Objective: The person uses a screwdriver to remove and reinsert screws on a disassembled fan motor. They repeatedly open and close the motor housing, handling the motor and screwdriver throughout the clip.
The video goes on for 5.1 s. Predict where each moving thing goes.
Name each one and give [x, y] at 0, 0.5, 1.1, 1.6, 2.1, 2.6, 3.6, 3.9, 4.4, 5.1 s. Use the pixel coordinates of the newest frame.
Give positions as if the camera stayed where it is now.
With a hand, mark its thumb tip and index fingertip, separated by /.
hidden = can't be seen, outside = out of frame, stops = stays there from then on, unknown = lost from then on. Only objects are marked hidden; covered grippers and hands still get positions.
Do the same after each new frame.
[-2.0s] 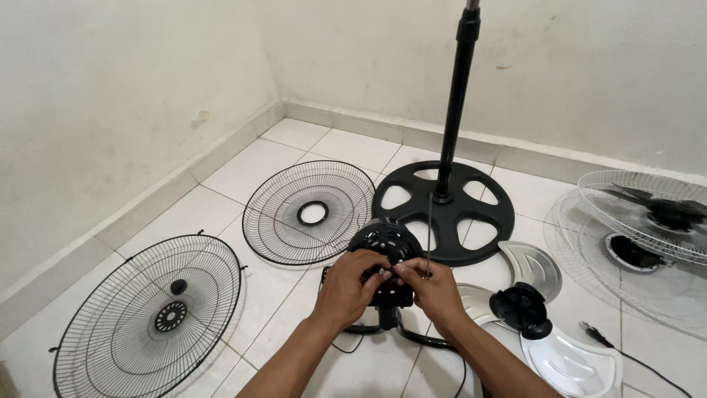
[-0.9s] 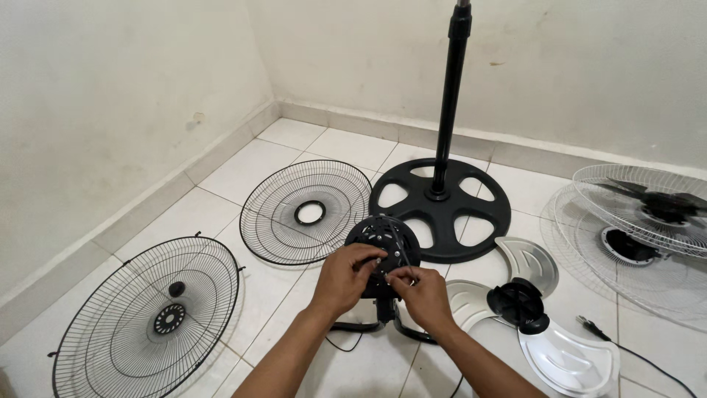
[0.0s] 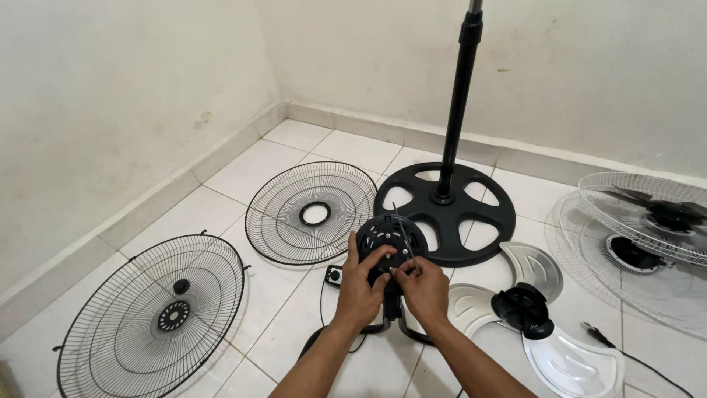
black fan motor on tubular stand: [391, 256] [390, 254] [389, 253] [391, 254] [390, 250] [390, 249] [390, 245] stops
orange-handled screwdriver: [411, 252] [412, 252] [422, 246] [437, 258] [439, 278] [429, 276] [423, 267] [420, 267] [408, 255] [395, 244]
left hand: [389, 278]/[394, 251] [391, 269]/[389, 245] [387, 268]/[386, 248] [387, 268]/[385, 247] [386, 263]/[386, 243] [386, 261]/[387, 241] [386, 258]/[385, 237] [386, 258]/[386, 238] [386, 256]/[384, 234] [386, 253]/[383, 232]
right hand: [394, 272]/[401, 276] [394, 269]/[402, 275] [411, 261]/[423, 257] [442, 272]/[444, 260] [439, 287]/[439, 278] [427, 282]/[426, 275] [412, 272]/[420, 269] [410, 273]/[417, 265] [397, 260]/[408, 246] [382, 252]/[397, 242]

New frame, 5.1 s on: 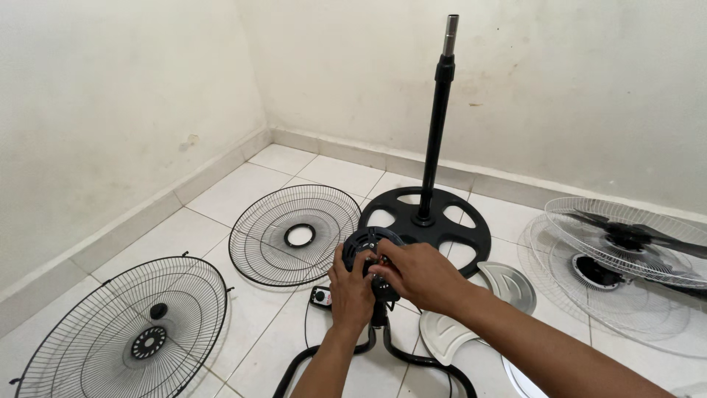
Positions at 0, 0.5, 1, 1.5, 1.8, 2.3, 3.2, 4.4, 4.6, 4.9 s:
black fan motor on tubular stand: [374, 263] [374, 262] [375, 261] [376, 261] [375, 261] [374, 260] [372, 260] [358, 282] [357, 281] [344, 281]
orange-handled screwdriver: [383, 263] [384, 262] [384, 264] [393, 270] [385, 272] [375, 272] [375, 270] [401, 276] [399, 274] [385, 265]
left hand: [373, 274]/[370, 253] [372, 274]/[370, 252] [372, 272]/[369, 251] [371, 272]/[370, 251] [370, 273]/[368, 251] [369, 272]/[366, 252] [366, 271]/[364, 250] [343, 259]/[323, 248] [343, 264]/[325, 252] [334, 276]/[311, 260]
right hand: [372, 270]/[385, 261] [376, 271]/[388, 261] [376, 275]/[390, 259] [382, 279]/[399, 268] [380, 279]/[386, 265] [373, 280]/[376, 262] [371, 280]/[380, 262] [377, 280]/[386, 271] [377, 281]/[384, 271] [369, 280]/[369, 264]

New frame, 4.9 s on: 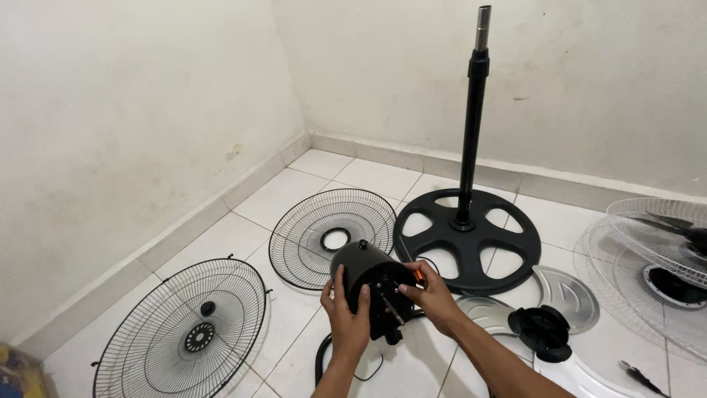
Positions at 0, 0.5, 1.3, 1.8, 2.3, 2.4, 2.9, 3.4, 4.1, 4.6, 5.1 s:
black fan motor on tubular stand: [374, 287] [373, 286] [378, 291] [374, 296] [371, 328] [366, 326] [365, 321] [348, 280] [351, 271] stops
orange-handled screwdriver: [416, 272] [432, 289] [421, 291] [470, 328] [480, 308] [480, 302] [483, 306] [457, 313] [428, 296] [415, 310] [417, 312]
silver three-blade fan propeller: [540, 332] [540, 332] [540, 332] [540, 332] [507, 295] [504, 294] [543, 303] [576, 315] stops
left hand: [363, 283]/[341, 265] [347, 275]/[338, 264] [356, 292]/[341, 278] [347, 364]/[326, 349] [325, 385]/[322, 362] [322, 382]/[320, 361] [309, 381]/[315, 359] [319, 369]/[297, 347] [349, 283]/[316, 250] [343, 277]/[304, 248] [345, 277]/[313, 245]
right hand: [400, 287]/[401, 270] [414, 290]/[414, 287] [389, 312]/[410, 289] [461, 373]/[465, 345] [474, 341]/[474, 319] [470, 337]/[476, 318] [482, 341]/[479, 322] [455, 344]/[455, 328] [431, 303]/[436, 295] [423, 319]/[423, 313] [422, 323]/[424, 314]

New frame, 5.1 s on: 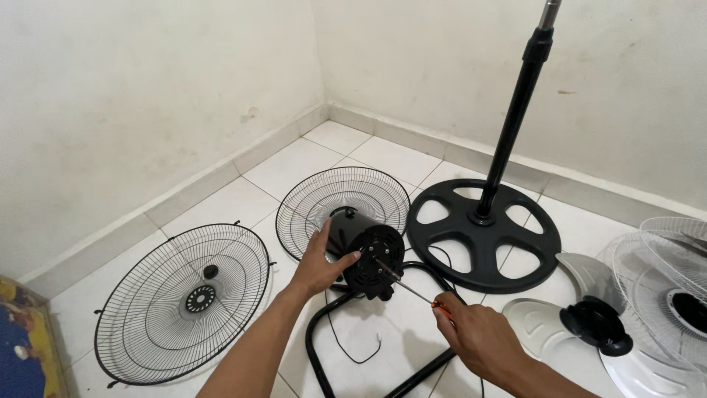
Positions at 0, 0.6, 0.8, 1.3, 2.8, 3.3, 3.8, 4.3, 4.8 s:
orange-handled screwdriver: [432, 303] [427, 300] [426, 300] [426, 301] [434, 278] [427, 275] stops
left hand: [359, 257]/[327, 219] [358, 256]/[338, 220] [357, 256]/[337, 221] [357, 255]/[337, 221] [367, 250]/[346, 219] stops
right hand: [437, 315]/[439, 306] [433, 312]/[433, 303] [433, 311]/[433, 303] [431, 310]/[433, 303] [441, 285]/[442, 280] [443, 294]/[433, 276] [434, 290]/[434, 275] stops

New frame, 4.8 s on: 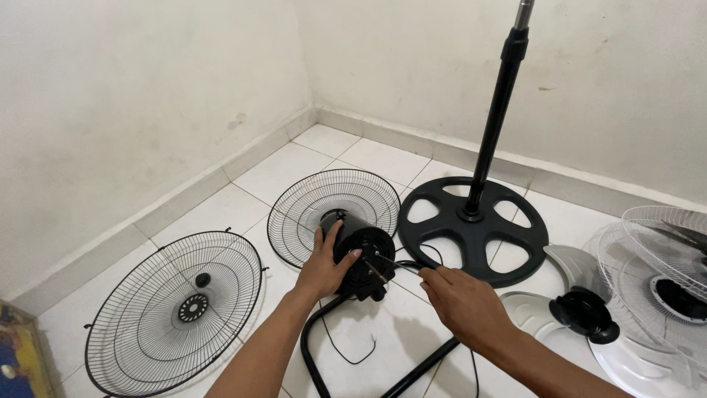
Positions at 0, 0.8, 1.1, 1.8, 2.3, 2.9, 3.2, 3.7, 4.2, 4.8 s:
orange-handled screwdriver: [420, 274] [417, 274] [418, 277] [408, 277] [400, 285] [403, 275] [400, 274] [400, 275] [391, 276] [403, 274]
left hand: [358, 251]/[336, 220] [357, 250]/[338, 218] [353, 252]/[337, 219] [355, 260]/[338, 219] [355, 260]/[338, 219] [354, 260]/[336, 220] [354, 259]/[336, 220] [354, 259]/[335, 218] [355, 258]/[335, 218] [355, 254]/[363, 241]
right hand: [424, 289]/[425, 274] [419, 284]/[422, 278] [417, 283]/[418, 277] [409, 285]/[409, 274] [402, 297]/[402, 279] [408, 288]/[406, 273] [410, 292]/[405, 276] [403, 293]/[403, 275] [402, 292]/[395, 278] [407, 289]/[407, 275]

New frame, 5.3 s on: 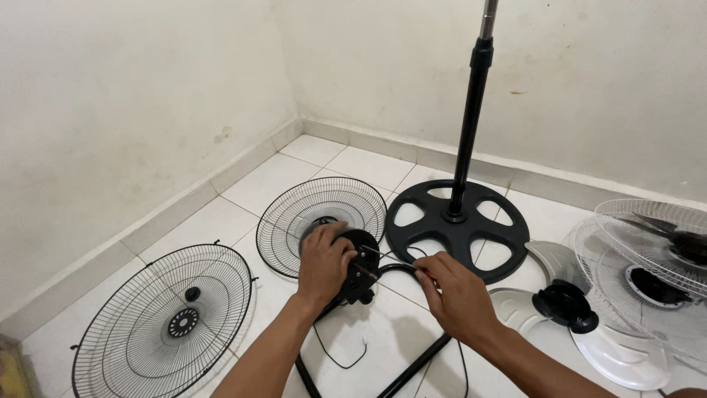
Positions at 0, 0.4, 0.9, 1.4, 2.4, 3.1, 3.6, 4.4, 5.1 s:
orange-handled screwdriver: [413, 266] [423, 287] [411, 302] [404, 303] [401, 306] stops
left hand: [354, 250]/[350, 245] [338, 275]/[333, 272] [349, 285]/[350, 279] [347, 284]/[350, 277] [350, 282]/[353, 280] [349, 280]/[351, 276] [350, 280]/[350, 276] [346, 278]/[348, 276] [351, 276]/[354, 276]
right hand: [419, 275]/[418, 268] [423, 287]/[427, 289] [413, 308]/[408, 300] [410, 311]/[403, 304] stops

